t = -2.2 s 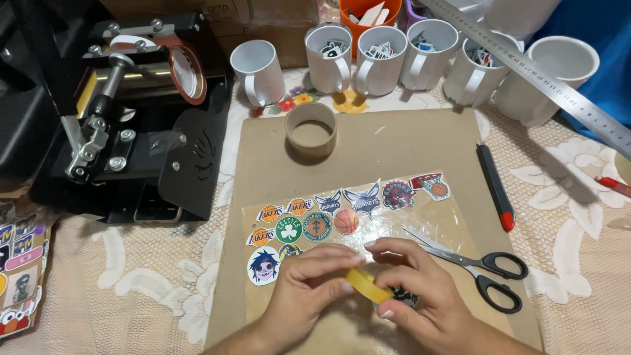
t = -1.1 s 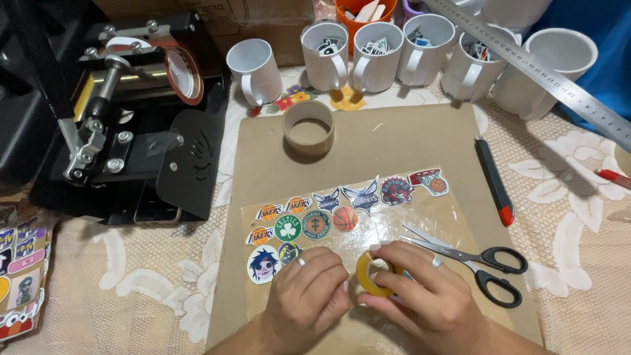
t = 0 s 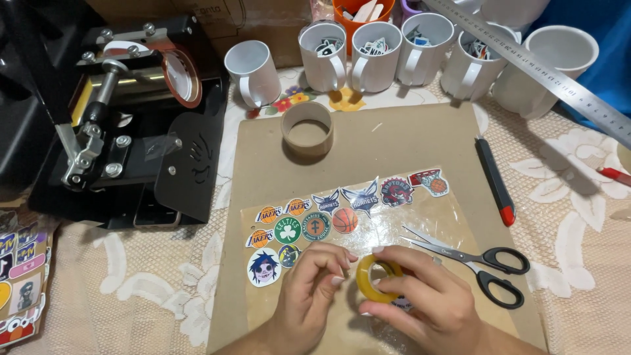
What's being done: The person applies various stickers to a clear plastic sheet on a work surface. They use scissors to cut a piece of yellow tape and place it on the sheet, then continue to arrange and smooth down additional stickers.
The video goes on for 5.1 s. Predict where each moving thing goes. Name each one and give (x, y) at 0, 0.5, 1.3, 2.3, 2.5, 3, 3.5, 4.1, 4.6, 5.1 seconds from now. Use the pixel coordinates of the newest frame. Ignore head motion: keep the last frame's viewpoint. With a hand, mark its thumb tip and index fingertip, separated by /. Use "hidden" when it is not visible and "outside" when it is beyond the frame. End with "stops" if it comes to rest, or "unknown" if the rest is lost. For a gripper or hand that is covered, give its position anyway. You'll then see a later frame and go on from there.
small yellow tape roll: (378, 278) (377, 279) (379, 268) (357, 268) (357, 275) (348, 286) (364, 293) (367, 302) stops
black-handled scissors: (470, 259) (470, 259) (470, 259) (470, 259) (470, 259) (470, 259) (465, 257) (475, 308) (461, 304) (456, 300)
left hand: (335, 272)/(340, 276) (353, 278)/(358, 271) (346, 278)/(345, 269) (336, 255)/(342, 259) (335, 263)/(344, 261) (344, 272)/(351, 265) (348, 268)/(359, 269) (370, 276)/(369, 282) (371, 266)/(364, 272) (373, 264)/(366, 270)
right hand: (363, 311)/(381, 290) (361, 309)/(377, 287) (364, 300)/(384, 278) (359, 292)/(363, 276) (350, 303)/(362, 289) (344, 310)/(355, 292) (487, 281)/(467, 248) outside/(483, 315) outside/(466, 309) (459, 354)/(467, 309)

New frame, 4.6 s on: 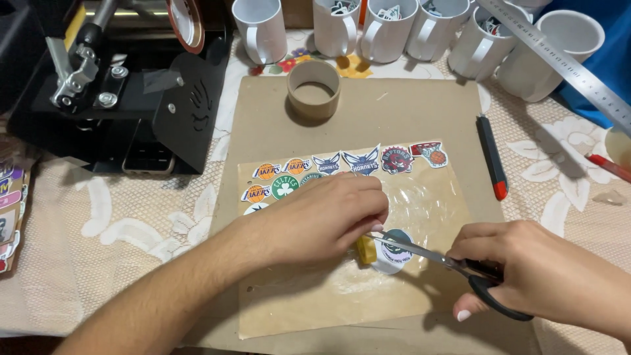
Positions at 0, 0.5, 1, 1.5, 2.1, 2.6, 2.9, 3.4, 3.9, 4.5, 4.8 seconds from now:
small yellow tape roll: (366, 249) (366, 250) (367, 242) (378, 217) (370, 225) (358, 222) (354, 220) (356, 218) (357, 218) (368, 209) (379, 178)
black-handled scissors: (456, 264) (451, 260) (448, 252) (458, 244) (447, 248) (447, 236) (431, 254) (424, 251) (426, 247) (436, 232) (440, 209)
left hand: (375, 219)/(367, 224) (378, 216)/(370, 222) (363, 224)/(382, 188) (356, 208)/(375, 174) (371, 214)/(376, 164) (367, 204)/(361, 145) (362, 197)/(339, 142) (362, 196)/(339, 143) (360, 197)/(344, 145) (367, 195)/(333, 136) (370, 216)/(340, 156)
right hand: (450, 317)/(456, 273) (448, 312)/(458, 273) (445, 294)/(457, 266) (447, 288)/(458, 254) (437, 288)/(446, 256) (435, 271)/(455, 247) (423, 292)/(436, 270) (412, 285)/(426, 265) (411, 280)/(429, 261) (429, 257)/(439, 242) (459, 235)/(444, 218)

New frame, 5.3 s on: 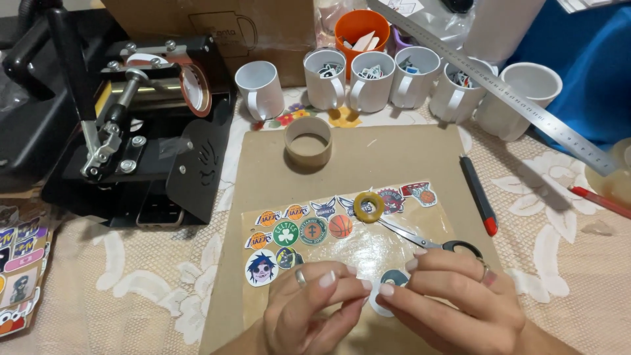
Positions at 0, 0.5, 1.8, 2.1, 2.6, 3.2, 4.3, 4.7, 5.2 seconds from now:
round dark green and purple sticker: (393, 279) (393, 279) (393, 279) (393, 279) (393, 279) (393, 279) (398, 286) (399, 281) (377, 280)
left hand: (363, 293)/(329, 275) (361, 286)/(332, 263) (347, 292)/(355, 292) (351, 286)/(334, 271) (352, 278)/(321, 207) (352, 292)/(342, 225) (366, 292)/(361, 236) (372, 302)/(363, 236) (356, 278)/(342, 229)
right hand: (386, 294)/(388, 284) (381, 282)/(377, 276) (366, 284)/(367, 290) (367, 279)/(366, 285) (363, 282)/(366, 278) (373, 299)/(367, 288) (408, 319)/(400, 270) (417, 284)/(411, 248) (381, 271)/(377, 239)

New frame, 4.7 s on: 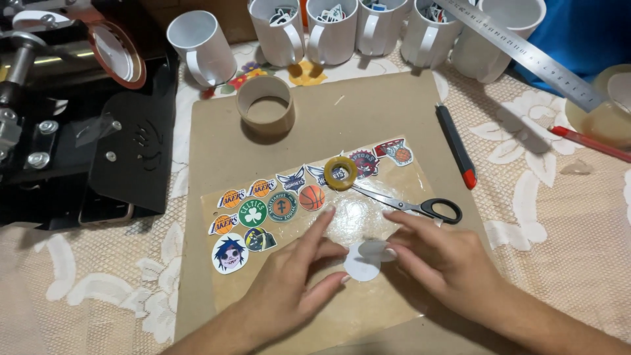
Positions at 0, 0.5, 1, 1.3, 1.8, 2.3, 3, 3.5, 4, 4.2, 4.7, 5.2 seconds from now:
round dark green and purple sticker: (376, 251) (347, 253) (335, 275) (331, 283) (332, 286) (332, 282) (339, 252) (339, 236) (330, 271) (362, 267) (299, 235) (286, 233)
left hand: (347, 279)/(331, 210) (328, 257)/(311, 202) (328, 272)/(309, 207) (326, 275)/(316, 209) (328, 277)/(320, 211) (332, 281)/(320, 211) (320, 252)/(314, 201) (325, 250)/(304, 197) (314, 264)/(313, 224) (337, 294)/(350, 270) (264, 277)/(226, 228) (283, 282)/(257, 234)
right hand: (394, 254)/(386, 216) (355, 244)/(350, 209) (356, 298)/(352, 271) (351, 298)/(349, 280) (353, 281)/(351, 281) (353, 278)/(348, 279) (367, 259)/(372, 250) (360, 241)/(357, 249) (344, 287)/(346, 253) (348, 273)/(344, 264) (313, 228)/(312, 221) (305, 225)/(309, 210)

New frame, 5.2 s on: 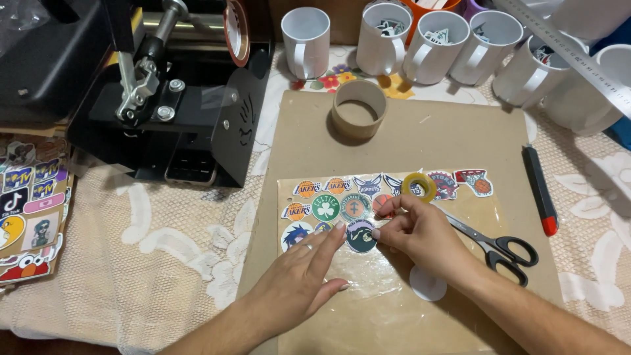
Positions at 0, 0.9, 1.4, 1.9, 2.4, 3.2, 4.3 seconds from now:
left hand: (346, 283)/(341, 231) (350, 286)/(346, 230) (409, 254)/(410, 249) (423, 280)/(430, 278) (424, 292)/(428, 280) (416, 291)/(429, 259) (424, 292)/(423, 290)
right hand: (375, 233)/(380, 219) (369, 255)/(365, 242) (439, 257)/(438, 240) (483, 291)/(454, 277) (457, 279)/(464, 260) (444, 267)/(441, 268) (418, 284)/(419, 289)

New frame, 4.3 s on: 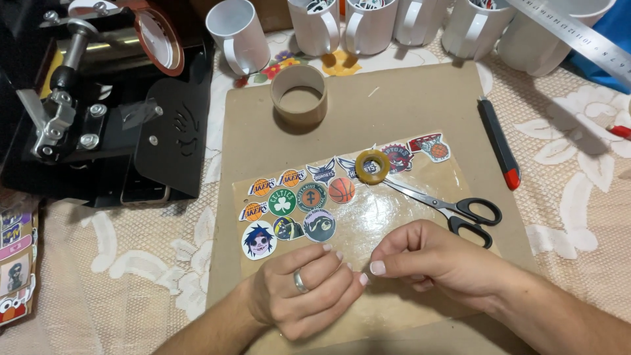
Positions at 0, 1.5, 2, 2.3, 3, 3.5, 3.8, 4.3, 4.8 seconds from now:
round green and orange sticker with white back: (388, 262) (388, 262) (393, 258) (393, 259) (385, 277) (376, 283) (355, 217) (357, 223) (249, 245)
left hand: (356, 282)/(360, 279) (348, 250)/(348, 214) (385, 302)/(379, 261) (384, 302)/(378, 261) (370, 279)/(378, 271) (364, 288)/(367, 275) (339, 238)/(351, 217) (339, 230)/(343, 217) (251, 230)/(254, 205)
right hand: (371, 269)/(375, 274) (390, 243)/(383, 233) (402, 285)/(401, 262) (399, 281)/(400, 257) (394, 306)/(392, 276) (392, 288)/(377, 276) (382, 243)/(375, 227) (366, 237)/(373, 238) (371, 230)/(375, 233)

